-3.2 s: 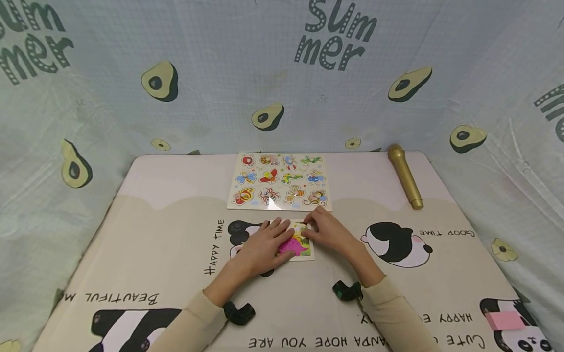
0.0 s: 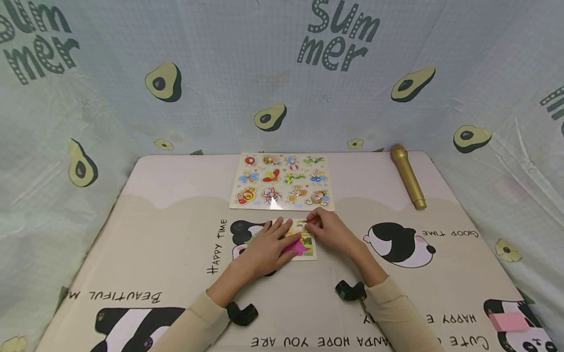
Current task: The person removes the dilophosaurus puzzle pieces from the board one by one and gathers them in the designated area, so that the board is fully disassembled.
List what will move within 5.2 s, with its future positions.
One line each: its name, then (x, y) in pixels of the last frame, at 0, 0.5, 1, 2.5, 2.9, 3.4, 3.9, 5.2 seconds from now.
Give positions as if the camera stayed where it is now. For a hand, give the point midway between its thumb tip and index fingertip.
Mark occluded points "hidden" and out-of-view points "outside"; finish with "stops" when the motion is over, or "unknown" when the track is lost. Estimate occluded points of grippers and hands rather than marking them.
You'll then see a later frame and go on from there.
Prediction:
puzzle piece with green foliage: (304, 225) (304, 224) (312, 220) (365, 214) (368, 216) (368, 215) hidden (371, 216)
right hand: (303, 224) (303, 223) (311, 217) (366, 211) (368, 212) (366, 215) unknown

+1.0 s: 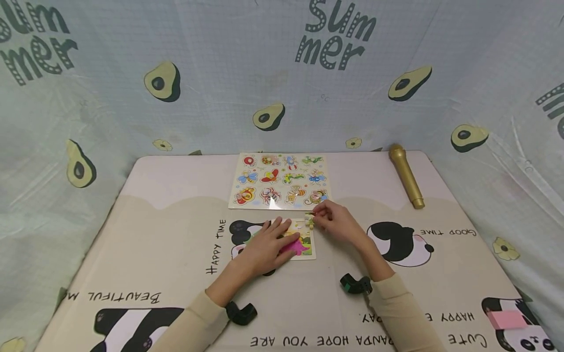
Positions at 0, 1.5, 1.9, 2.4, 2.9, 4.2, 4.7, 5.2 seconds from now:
puzzle piece with green foliage: (310, 219) (364, 214) (367, 215) (367, 215) hidden (369, 215) stops
right hand: (310, 216) (364, 210) (367, 211) (365, 214) unknown

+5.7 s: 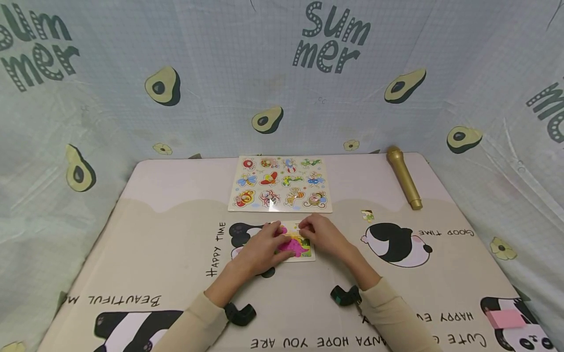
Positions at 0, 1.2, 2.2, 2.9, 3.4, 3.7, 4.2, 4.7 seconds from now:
cream puzzle piece with pink tab: (293, 228) (293, 227) (292, 227) (297, 223) (314, 209) (325, 206) (343, 203) (350, 211)
right hand: (296, 231) (296, 230) (294, 228) (301, 221) (318, 209) (329, 205) (347, 203) (355, 210)

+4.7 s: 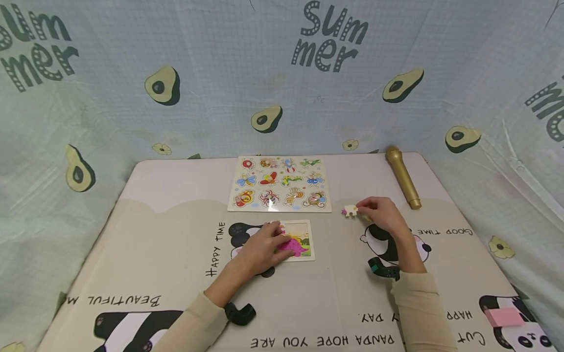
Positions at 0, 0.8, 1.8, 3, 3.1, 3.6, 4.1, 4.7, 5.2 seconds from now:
right hand: (354, 209) (352, 212) (346, 209) (297, 212) (293, 215) (283, 227) (280, 233) stops

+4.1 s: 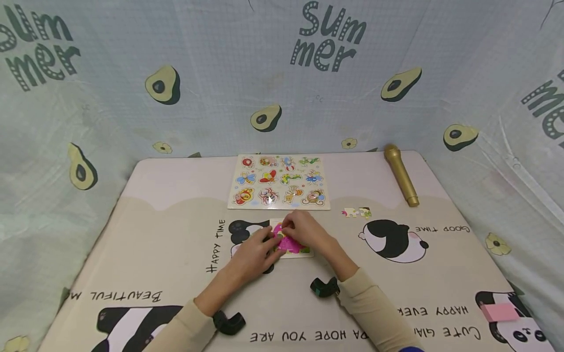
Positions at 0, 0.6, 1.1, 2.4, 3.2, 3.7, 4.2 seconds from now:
puzzle piece with pink dinosaur head: (278, 227) (278, 227) (277, 227) (278, 227) (279, 224) (293, 214) (313, 210)
right hand: (279, 230) (279, 231) (279, 230) (279, 230) (280, 224) (293, 215) (314, 210)

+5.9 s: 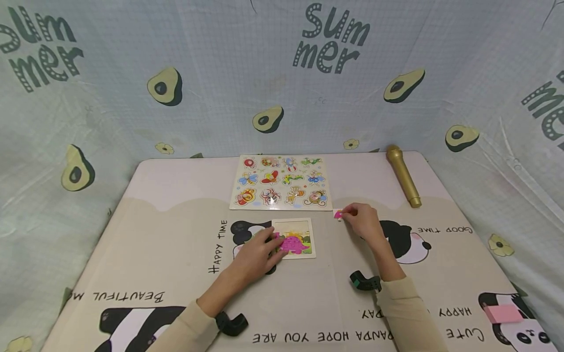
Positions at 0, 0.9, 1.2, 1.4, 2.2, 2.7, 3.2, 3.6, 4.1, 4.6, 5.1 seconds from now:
left hand: (282, 246) (282, 246) (282, 246) (282, 246) (285, 248) (286, 249) (292, 252) (295, 254) stops
right hand: (340, 214) (339, 205) (331, 206) (327, 207) (309, 224) (303, 236) (303, 237) (304, 236) (303, 233) stops

